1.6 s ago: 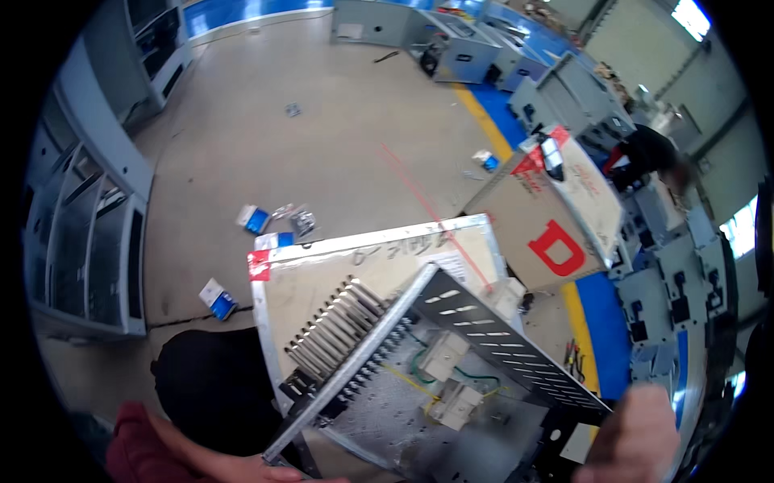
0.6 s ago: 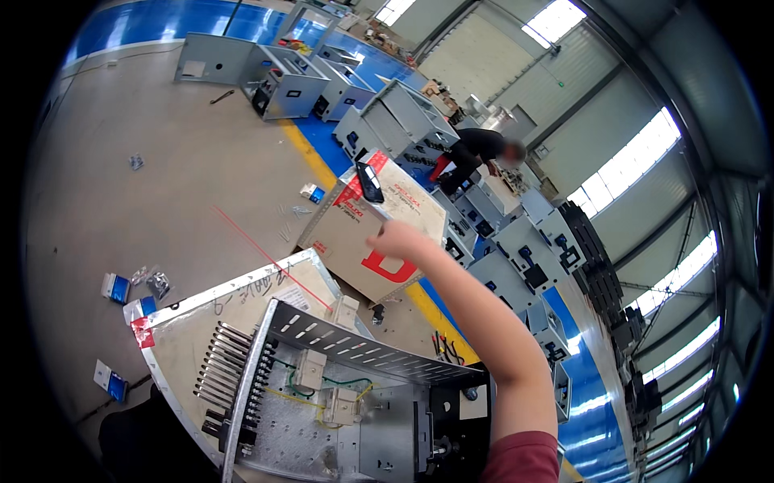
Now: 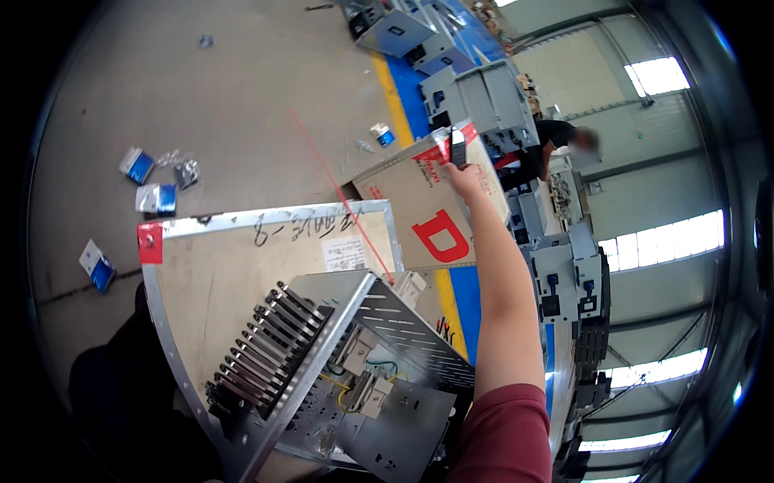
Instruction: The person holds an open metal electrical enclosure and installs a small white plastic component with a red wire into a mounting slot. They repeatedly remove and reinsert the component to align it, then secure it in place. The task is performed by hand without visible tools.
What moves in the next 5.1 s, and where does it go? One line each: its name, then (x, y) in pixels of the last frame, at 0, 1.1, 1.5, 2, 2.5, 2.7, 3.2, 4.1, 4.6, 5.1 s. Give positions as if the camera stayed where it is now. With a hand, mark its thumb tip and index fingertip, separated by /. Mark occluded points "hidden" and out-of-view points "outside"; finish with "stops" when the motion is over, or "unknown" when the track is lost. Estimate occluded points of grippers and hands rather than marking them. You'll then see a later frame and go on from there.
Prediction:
black smartphone: (458, 147) (454, 159) (464, 154) (472, 130) (419, 65) (443, 112) (462, 168) (467, 177) stops
open metal electrical enclosure: (357, 386) (348, 387) (351, 380) (354, 376) (350, 370) (351, 368) (354, 367) (365, 405) (366, 394) (379, 423)
left hand: outside outside outside outside outside outside outside outside/(315, 482) outside outside
right hand: (446, 164)/(462, 169) (436, 173)/(460, 168) (445, 174)/(477, 157) (444, 145)/(489, 131) (390, 97)/(441, 63) (419, 131)/(450, 127) (449, 176)/(468, 184) (400, 245)/(399, 215) (426, 307)/(413, 300) (431, 284)/(421, 283)

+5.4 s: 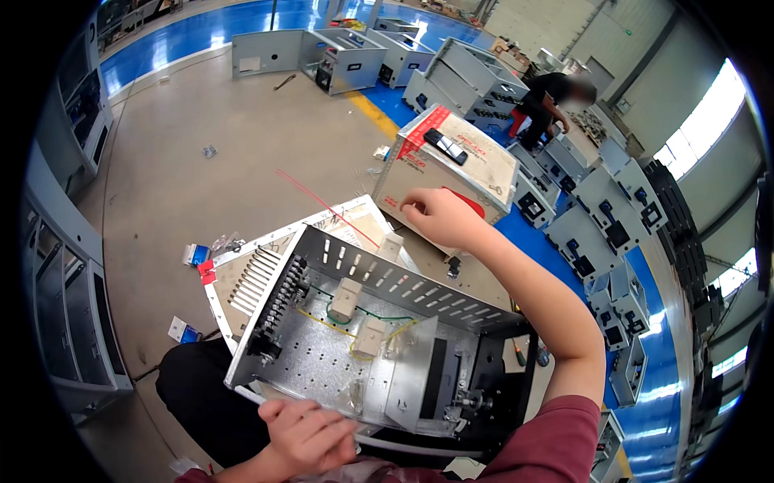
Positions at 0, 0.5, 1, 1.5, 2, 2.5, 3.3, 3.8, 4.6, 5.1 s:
open metal electrical enclosure: (381, 348) (364, 360) (351, 344) (340, 317) (342, 319) (342, 318) (342, 319) (343, 320) (357, 325) (357, 326)
left hand: (343, 433)/(345, 425) (330, 474)/(330, 463) (311, 465)/(314, 458) (312, 471)/(315, 463) (317, 472)/(321, 465) (318, 458)/(316, 451) (319, 451)/(319, 452) (311, 455)/(314, 454) (310, 456)/(304, 449) (314, 461)/(303, 446)
right hand: (407, 209)/(408, 209) (392, 218)/(391, 212) (391, 245)/(385, 227) (374, 276)/(345, 257) (379, 275)/(349, 255) (379, 275)/(347, 256) (384, 277)/(354, 260) (380, 276)/(351, 259) (362, 278)/(341, 255) (366, 280)/(345, 257)

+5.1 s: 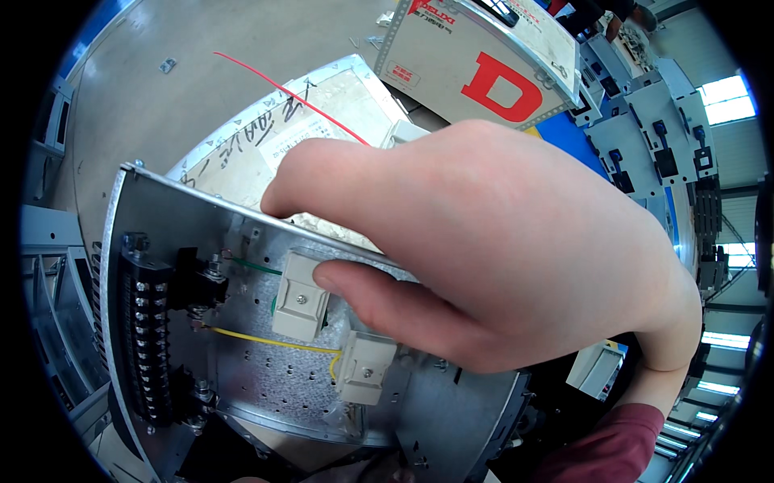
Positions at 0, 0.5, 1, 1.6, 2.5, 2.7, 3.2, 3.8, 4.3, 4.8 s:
open metal electrical enclosure: (351, 356) (340, 349) (339, 348) (329, 345) (329, 346) (328, 348) (328, 348) (338, 351) (354, 355) (354, 361)
right hand: (360, 284)/(293, 222) (358, 278)/(287, 210) (354, 287)/(273, 213) (391, 276)/(301, 215) (390, 277)/(299, 215) (389, 277)/(297, 215) (388, 276)/(296, 211) (383, 285)/(311, 212) (352, 296)/(320, 231) (331, 305)/(324, 245)

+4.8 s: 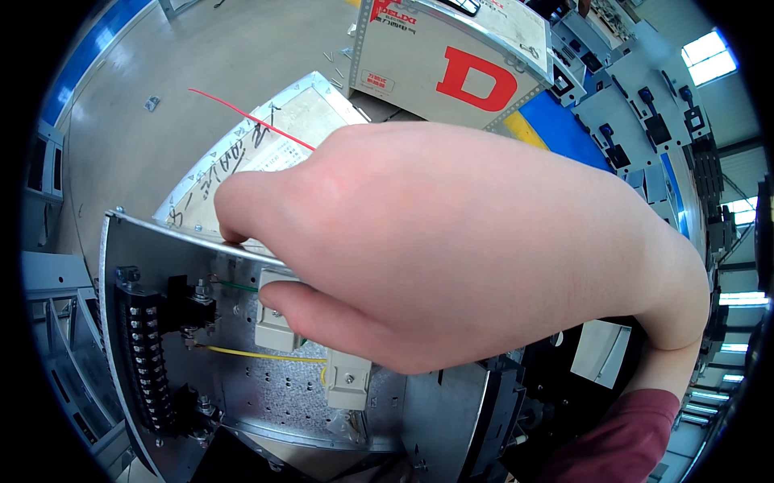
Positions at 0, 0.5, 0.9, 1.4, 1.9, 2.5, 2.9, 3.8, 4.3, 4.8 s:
open metal electrical enclosure: (339, 368) (343, 369) (341, 369) (342, 368) (342, 368) (354, 358) (362, 360) (362, 360) (363, 365) (343, 392)
white plastic component with red wire: (344, 150) (344, 150) (344, 150) (344, 150) (344, 150) (344, 150) (344, 150) (356, 154) (366, 85) (328, 66)
right hand: (292, 315)/(283, 261) (294, 321)/(292, 265) (290, 324)/(296, 264) (289, 329)/(304, 263) (287, 332)/(311, 263) (243, 169)/(320, 129) (391, 171)/(386, 94) (383, 191)/(357, 145) (414, 134)/(372, 103) (440, 164)/(339, 77)

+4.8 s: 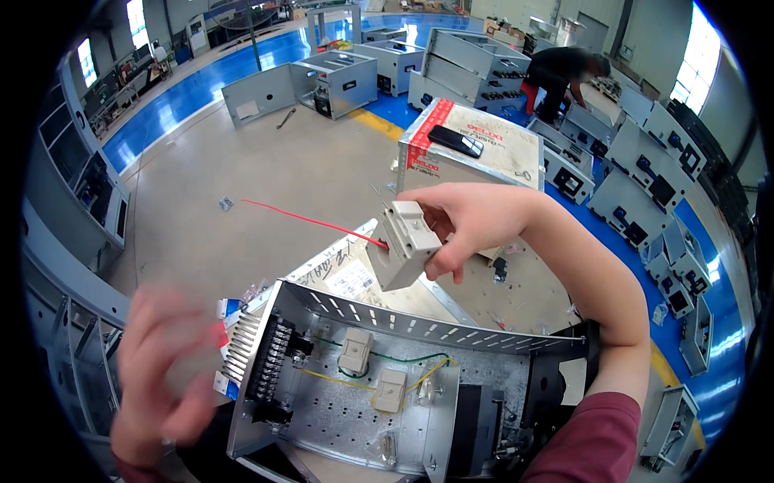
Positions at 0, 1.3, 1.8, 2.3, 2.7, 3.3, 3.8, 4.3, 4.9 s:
white plastic component with red wire: (403, 245) (424, 369) (417, 362) (427, 368) (418, 361) (412, 363) (411, 373) hidden hidden
left hand: (220, 365)/(221, 330) (338, 358)/(358, 346) (350, 363)/(360, 352) (359, 372)/(359, 363) (351, 370)/(357, 364) (346, 367)/(350, 363) (347, 368)/(349, 364) (343, 376)/(345, 371) (350, 371)/(354, 362)
right hand: (440, 273)/(401, 235) (461, 407)/(410, 334) (460, 404)/(425, 341) (466, 406)/(434, 343) (459, 384)/(438, 346) (455, 368)/(432, 335) (445, 368)/(430, 338) (440, 372)/(430, 339) (454, 366)/(448, 339)

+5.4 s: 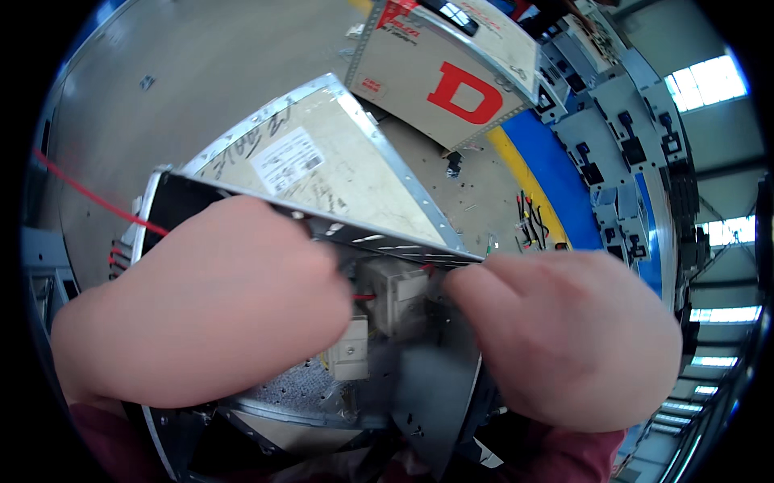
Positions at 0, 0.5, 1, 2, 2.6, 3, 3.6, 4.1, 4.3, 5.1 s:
white plastic component with red wire: (397, 297) (397, 300) (390, 299) (390, 299) (387, 300) (376, 298) (387, 304) (376, 304) stops
left hand: (271, 318)/(273, 302) (261, 310)/(267, 300) (280, 314)/(286, 303) (280, 317)/(288, 302) (272, 328)/(276, 311) (279, 333)/(282, 316) (275, 329)/(280, 309) (273, 323)/(275, 302) (268, 321)/(266, 297) (287, 204)/(298, 185)
right hand: (488, 319)/(474, 294) (512, 339)/(477, 316) (458, 324)/(426, 291) (469, 331)/(458, 315) (435, 361)/(421, 283) (423, 326)/(413, 272) (412, 348)/(406, 265) (405, 357)/(415, 278) (399, 365)/(419, 288) (401, 340)/(421, 297)

